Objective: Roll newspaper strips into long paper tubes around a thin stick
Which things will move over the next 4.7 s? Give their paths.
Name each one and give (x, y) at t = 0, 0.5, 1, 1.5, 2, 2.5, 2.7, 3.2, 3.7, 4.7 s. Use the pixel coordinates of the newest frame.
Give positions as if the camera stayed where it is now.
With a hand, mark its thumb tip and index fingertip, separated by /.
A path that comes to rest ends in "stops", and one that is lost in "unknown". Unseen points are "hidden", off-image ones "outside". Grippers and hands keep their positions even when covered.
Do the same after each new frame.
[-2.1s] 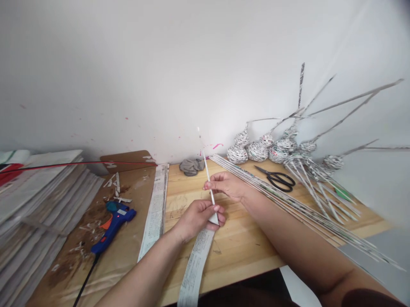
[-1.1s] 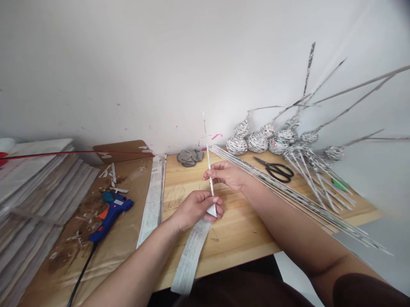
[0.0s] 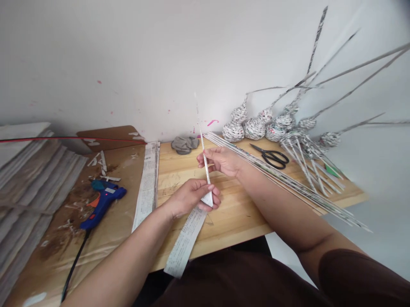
right hand: (204, 152)/(201, 159) (203, 150)/(203, 158) (200, 155)/(201, 165) (199, 161)/(199, 168) (198, 163)/(205, 171) (203, 149)/(195, 160) (202, 153)/(199, 160) (203, 156)/(199, 164) (201, 151)/(203, 159) (201, 153)/(201, 157)

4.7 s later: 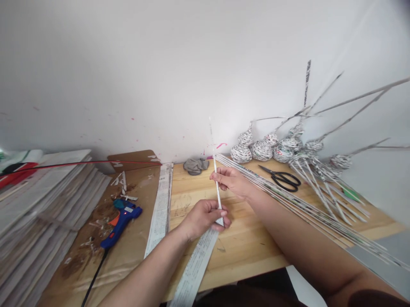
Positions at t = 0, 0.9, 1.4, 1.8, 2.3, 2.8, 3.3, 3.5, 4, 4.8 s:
newspaper strip partly rolled into a thin tube: (219, 203) (222, 176) (205, 190) (207, 190) (204, 192) (207, 186) stops
crumpled gray cloth: (195, 165) (195, 165) (195, 165) (199, 164) (201, 165) (205, 169) (205, 169) (205, 169) (205, 169) (208, 165)
left hand: (228, 211)/(228, 212) (190, 211)/(192, 198) (150, 162)/(142, 168) (202, 165)/(194, 154) (203, 159)/(199, 164) (190, 194)/(192, 169) (159, 158)/(164, 151) (166, 166)/(174, 156) (165, 153)/(168, 151) (210, 168)/(207, 167)
right hand: (213, 176)/(212, 180) (218, 173)/(220, 175) (199, 191)/(205, 189) (197, 192)/(203, 191) (196, 192)/(202, 192) (203, 183)/(208, 184) (201, 187)/(207, 187) stops

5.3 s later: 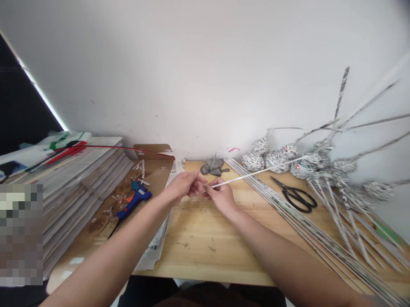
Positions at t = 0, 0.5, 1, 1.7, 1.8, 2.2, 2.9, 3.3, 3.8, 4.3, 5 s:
newspaper strip partly rolled into a thin tube: (215, 186) (208, 189) (211, 185) (200, 183) (199, 184) (196, 183) (195, 185) (197, 187) (196, 188) (198, 195) (199, 196)
left hand: (199, 172)/(206, 182) (196, 186)/(198, 188) (200, 184)/(198, 180) (189, 177)/(188, 175) (188, 177)/(188, 175) (187, 176)/(185, 174) stops
right hand: (204, 184)/(209, 187) (200, 190)/(203, 191) (204, 184)/(205, 188) (206, 185)/(205, 185) (204, 186)/(203, 185) (200, 184)/(201, 187) (195, 188)/(199, 192) (193, 187)/(195, 194) (191, 189)/(197, 195) (196, 192)/(195, 203) (192, 185)/(192, 199)

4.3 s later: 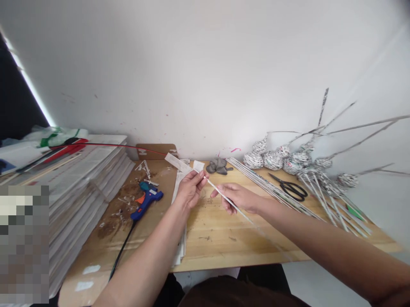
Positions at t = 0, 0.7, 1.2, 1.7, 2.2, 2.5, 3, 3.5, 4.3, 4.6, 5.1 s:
right hand: (218, 187)/(214, 198) (213, 181)/(212, 194) (210, 192)/(214, 196) (213, 191)/(214, 200) (211, 196)/(213, 198) (212, 185)/(210, 195) (222, 192)/(222, 206) (219, 190)/(216, 205) (217, 195)/(219, 194) (215, 195)/(220, 192) (211, 185)/(212, 196)

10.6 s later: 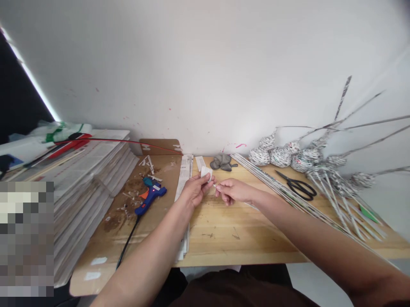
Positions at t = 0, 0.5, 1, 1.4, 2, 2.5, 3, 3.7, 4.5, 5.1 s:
newspaper strip partly rolled into a thin tube: (219, 189) (218, 187) (217, 187) (217, 187) (216, 188) (215, 187) (216, 188) (224, 195) (232, 203) (227, 198)
left hand: (210, 175)/(210, 174) (208, 174)/(208, 174) (208, 174)/(206, 174) (207, 174)/(207, 174) (205, 172)/(206, 173) (205, 172)/(205, 172) (204, 171)/(205, 172) (204, 172)/(202, 171) stops
right hand: (215, 187)/(217, 198) (214, 187)/(216, 190) (215, 186)/(214, 190) (214, 186)/(215, 191) (211, 188)/(214, 192) (211, 186)/(214, 192) (211, 183)/(212, 194) (222, 189)/(220, 205) (232, 191)/(229, 211) (217, 198)/(220, 201)

